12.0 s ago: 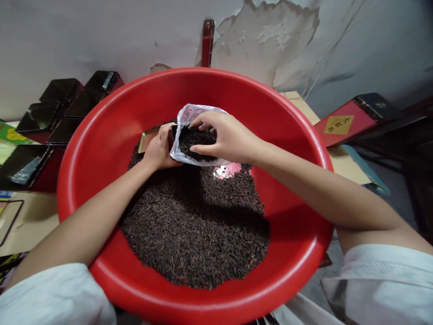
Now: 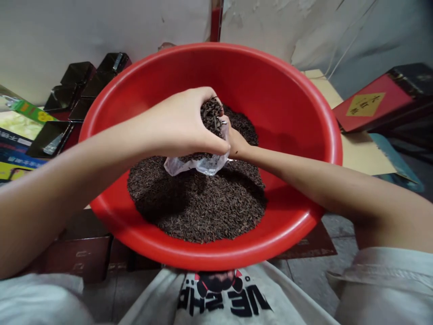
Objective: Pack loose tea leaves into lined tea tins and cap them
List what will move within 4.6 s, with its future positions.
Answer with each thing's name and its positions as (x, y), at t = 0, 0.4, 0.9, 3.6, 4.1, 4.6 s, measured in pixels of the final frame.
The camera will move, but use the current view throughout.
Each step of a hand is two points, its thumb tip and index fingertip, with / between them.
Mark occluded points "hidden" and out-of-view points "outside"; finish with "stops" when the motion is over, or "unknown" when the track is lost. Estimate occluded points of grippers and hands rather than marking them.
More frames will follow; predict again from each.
clear plastic liner bag: (200, 162) (201, 121) (202, 116) hidden hidden hidden
handful of dark tea leaves: hidden hidden hidden (205, 185) (222, 133) hidden
left hand: (224, 146)/(219, 122) (210, 135)/(207, 126) (204, 210)/(204, 165) (207, 199)/(205, 190) (221, 154)/(221, 141) (207, 99)/(206, 79)

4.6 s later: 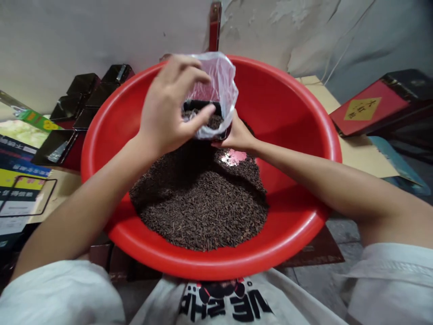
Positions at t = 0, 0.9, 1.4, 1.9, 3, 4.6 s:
red and black tea tin: hidden (200, 135) (209, 144) (208, 143) (201, 131) (207, 137)
clear plastic liner bag: hidden (203, 112) (219, 141) (218, 134) (210, 102) (218, 125)
left hand: (207, 110)/(206, 91) (190, 151)/(191, 120) (197, 150)/(199, 122) (198, 153)/(202, 128) (196, 151)/(187, 106) (197, 156)/(200, 120)

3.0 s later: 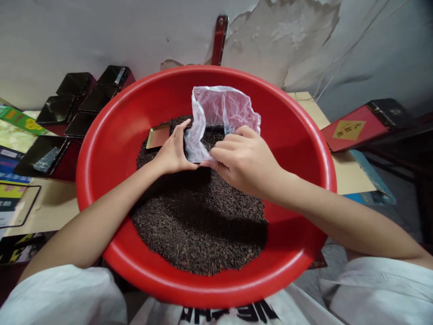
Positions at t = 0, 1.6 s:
red and black tea tin: (206, 146) (212, 153)
clear plastic liner bag: (220, 122) (223, 142)
left hand: (200, 165)/(193, 121) (202, 172)/(205, 135)
right hand: (206, 154)/(216, 162) (226, 236)/(231, 244)

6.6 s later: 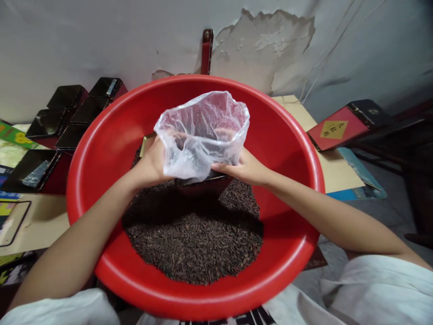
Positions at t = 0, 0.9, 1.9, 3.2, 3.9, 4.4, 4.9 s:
red and black tea tin: (203, 172) (212, 189) stops
clear plastic liner bag: (202, 135) (212, 166) (211, 165) (207, 168) (210, 162) (210, 167) (208, 166)
left hand: (196, 170)/(191, 145) (203, 173)/(202, 165) (204, 182)/(206, 165) (193, 173)/(194, 170) (191, 173)/(199, 165) (209, 174)/(210, 165) (208, 170)/(195, 175)
right hand: (209, 166)/(210, 136) (208, 157)/(225, 160) (209, 165)/(211, 172) (214, 179)/(215, 155) (210, 167)/(223, 162) (211, 171)/(209, 169) (209, 176)/(209, 162)

